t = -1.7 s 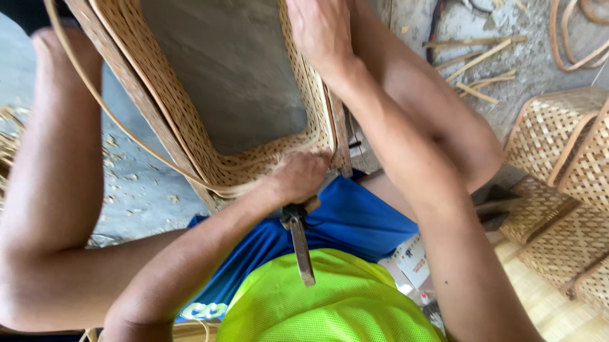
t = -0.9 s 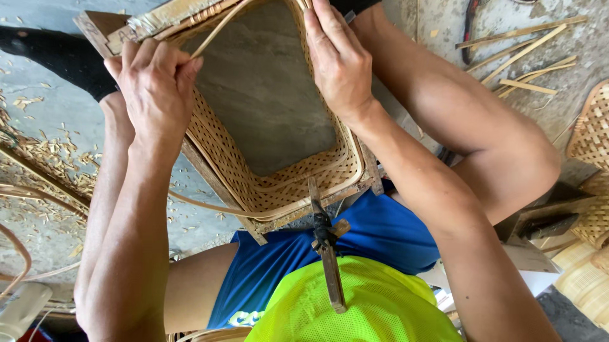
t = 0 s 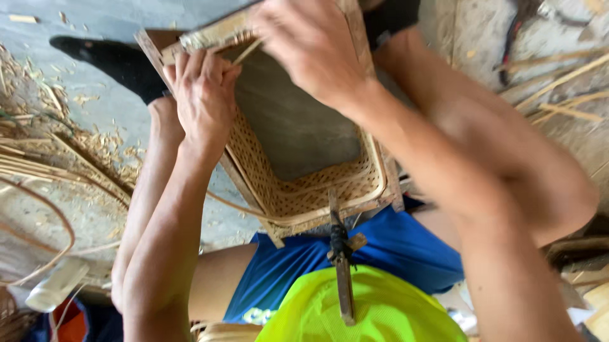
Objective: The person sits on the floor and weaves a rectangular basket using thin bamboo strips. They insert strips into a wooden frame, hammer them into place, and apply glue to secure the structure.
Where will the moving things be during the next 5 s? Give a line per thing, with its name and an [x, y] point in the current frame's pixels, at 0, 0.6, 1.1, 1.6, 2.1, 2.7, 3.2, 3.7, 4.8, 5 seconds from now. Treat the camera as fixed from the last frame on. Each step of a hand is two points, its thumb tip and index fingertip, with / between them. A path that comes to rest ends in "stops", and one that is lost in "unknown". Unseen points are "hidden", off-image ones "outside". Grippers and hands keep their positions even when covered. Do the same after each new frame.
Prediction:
wooden frame with woven basket: [290, 114] [290, 114] [290, 114] [290, 114] [290, 114] [290, 114] [290, 114] [290, 114] [289, 129] [291, 127]
long bamboo rim hoop: [238, 59] [190, 151] [236, 142] [243, 147] [242, 118] [238, 108] [244, 134] [246, 130] [239, 136] [241, 133]
left hand: [238, 73]/[225, 79] [202, 173]/[193, 182] [253, 149]/[246, 165] [256, 150]/[250, 166] [249, 120]/[244, 137] [255, 120]/[244, 131] [263, 148]/[249, 134] [266, 149]/[250, 132] [261, 145]/[234, 128] [260, 145]/[224, 126]
right hand: [274, 38]/[273, 17] [246, 60]/[266, 59] [244, 61]/[260, 54] [249, 63]/[259, 60] [291, 225]/[292, 207] [295, 216]/[297, 202] [205, 71]/[205, 71] [195, 65]/[202, 65] [370, 182]/[394, 159] [375, 184]/[402, 164]

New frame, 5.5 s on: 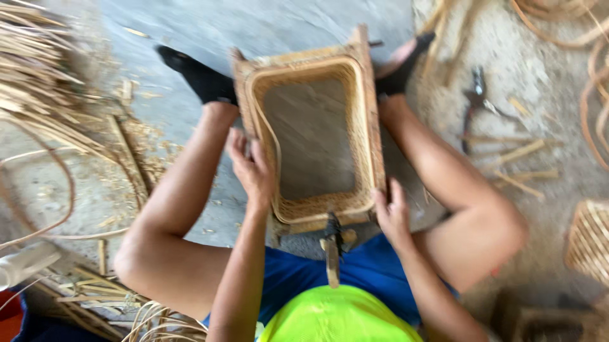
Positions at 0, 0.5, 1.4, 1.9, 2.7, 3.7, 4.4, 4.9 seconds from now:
wooden frame with woven basket: [312, 138] [309, 140] [309, 140] [309, 140] [309, 140] [309, 140] [295, 111] [281, 122]
long bamboo rim hoop: [277, 147] [268, 142] [270, 148] [277, 155] [251, 126] stops
dark wooden beating stick: hidden hidden hidden hidden hidden [459, 210] [579, 200] [385, 51]
left hand: [266, 144]/[244, 132] [275, 154]/[267, 150] [370, 136]/[357, 135] [367, 145]/[362, 148] [296, 142]/[284, 129] [269, 135]/[255, 120] [369, 113]/[343, 87] [358, 116]/[332, 98]
right hand: [371, 190]/[381, 178] [244, 88]/[249, 88] [376, 84]/[381, 74] [341, 72]/[363, 38] [369, 75]/[380, 56] [424, 228]/[439, 221] [555, 214]/[566, 210] [350, 71]/[353, 48]

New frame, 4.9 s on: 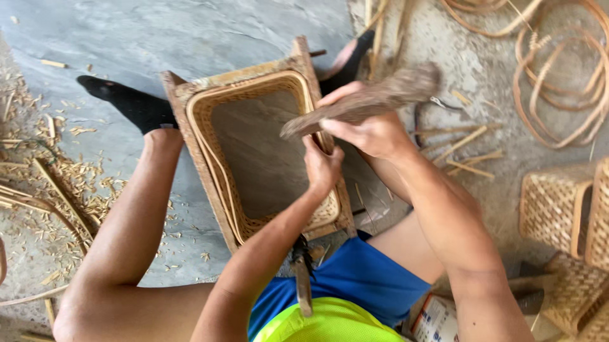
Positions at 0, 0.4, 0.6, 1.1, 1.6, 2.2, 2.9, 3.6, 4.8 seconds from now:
wooden frame with woven basket: [262, 157] [265, 155] [270, 150] [272, 147] [269, 146] [265, 140] [281, 138] [268, 148] [278, 134]
dark wooden beating stick: [366, 102] [346, 50] [326, 45] [251, 61] [365, 89] [417, 102] [397, 227] [375, 221] [309, 246]
left hand: [339, 147]/[311, 130] [335, 143]/[306, 122] [337, 142]/[306, 123] [256, 156]/[226, 136] [237, 162]/[192, 139] [287, 220]/[285, 215] [299, 213]/[297, 209] [330, 123]/[329, 122] [232, 152]/[191, 127]
right hand: [333, 121]/[335, 99] [301, 76]/[303, 55] [293, 77]/[293, 63] [210, 89]/[215, 72] [369, 63]/[370, 54] [417, 123]/[427, 110] [365, 225]/[365, 207] [363, 216]/[339, 215] [283, 250]/[267, 235]

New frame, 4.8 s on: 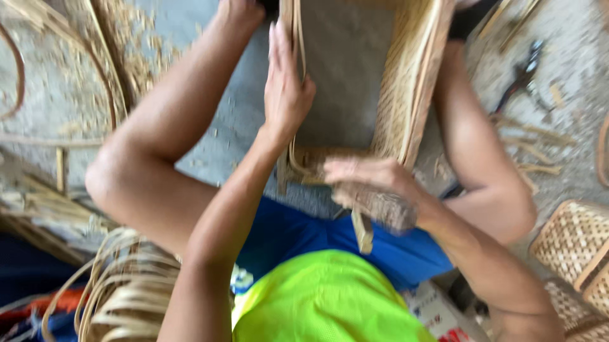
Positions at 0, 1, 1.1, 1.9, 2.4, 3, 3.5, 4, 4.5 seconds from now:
wooden frame with woven basket: [357, 76] [346, 100] [344, 101] [349, 78] stops
dark wooden beating stick: [371, 201] outside outside hidden hidden hidden hidden hidden hidden
crooked bamboo stick: hidden hidden hidden hidden hidden [410, 86] [372, 81] [357, 63] [351, 65]
left hand: [301, 76]/[277, 24] [431, 116]/[408, 77] [428, 117]/[405, 78] [310, 162]/[315, 157] [314, 168]/[323, 159] [325, 184]/[329, 159] [333, 171]/[330, 153] [333, 157]/[320, 160] [334, 156]/[321, 161]
right hand: [338, 195]/[328, 173] [463, 11]/outside [480, 5]/outside [482, 135]/[484, 136] [536, 113]/[535, 114] outside [394, 21]/outside [356, 11]/outside [343, 8]/outside

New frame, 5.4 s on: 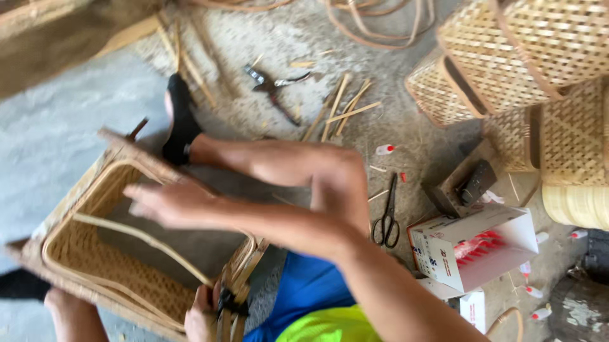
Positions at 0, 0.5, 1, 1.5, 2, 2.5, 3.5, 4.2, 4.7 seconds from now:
wooden clamp with black binding: [228, 306] [228, 306] [228, 306] [228, 306] [228, 306] [228, 306] [255, 329] hidden hidden
crooked bamboo stick: [147, 239] [121, 262] [125, 254] stops
smooth bamboo stick: hidden hidden [230, 202] [154, 219] [145, 219] [126, 210] [120, 272] [120, 272] [142, 251]
left hand: [222, 290]/[217, 300] [202, 314]/[197, 316] [177, 283]/[178, 276] [202, 259]/[196, 264] [199, 257]/[195, 263] [192, 251]/[187, 256] [167, 266]/[160, 267] [206, 274]/[202, 277] [208, 276]/[201, 277]
right hand: [152, 200]/[140, 187] [299, 119]/[300, 120] [192, 142]/[185, 143] [122, 201]/[121, 190] [106, 195]/[86, 176] [101, 204]/[81, 182] [161, 61]/outside [356, 167]/[362, 159] [117, 226]/[114, 202]

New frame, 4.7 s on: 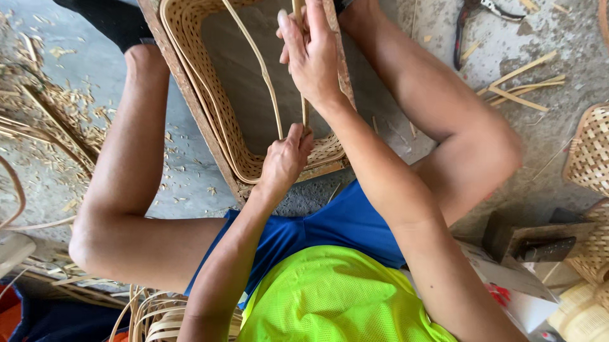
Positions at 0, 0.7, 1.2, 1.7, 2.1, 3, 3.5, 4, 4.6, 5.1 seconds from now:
crooked bamboo stick: [261, 62] [261, 62] [261, 62] [261, 62] [261, 62] [262, 80] [287, 85] stops
smooth bamboo stick: [303, 62] [280, 63] [284, 68] [288, 63] [282, 61] [303, 73] stops
left hand: [312, 136]/[305, 133] [305, 134]/[296, 134] [305, 150]/[293, 145] [306, 158]/[302, 157] [306, 157]/[300, 155] [296, 164]/[283, 164] [216, 143]/[220, 135] [244, 149]/[218, 124] [243, 138]/[229, 120] [237, 138]/[208, 116]
right hand: [284, 23]/outside [257, 26]/outside [257, 23]/outside outside outside [239, 33]/[243, 34] [522, 26]/[517, 26] [439, 62]/[443, 55] [432, 174]/[450, 163] [577, 24]/outside

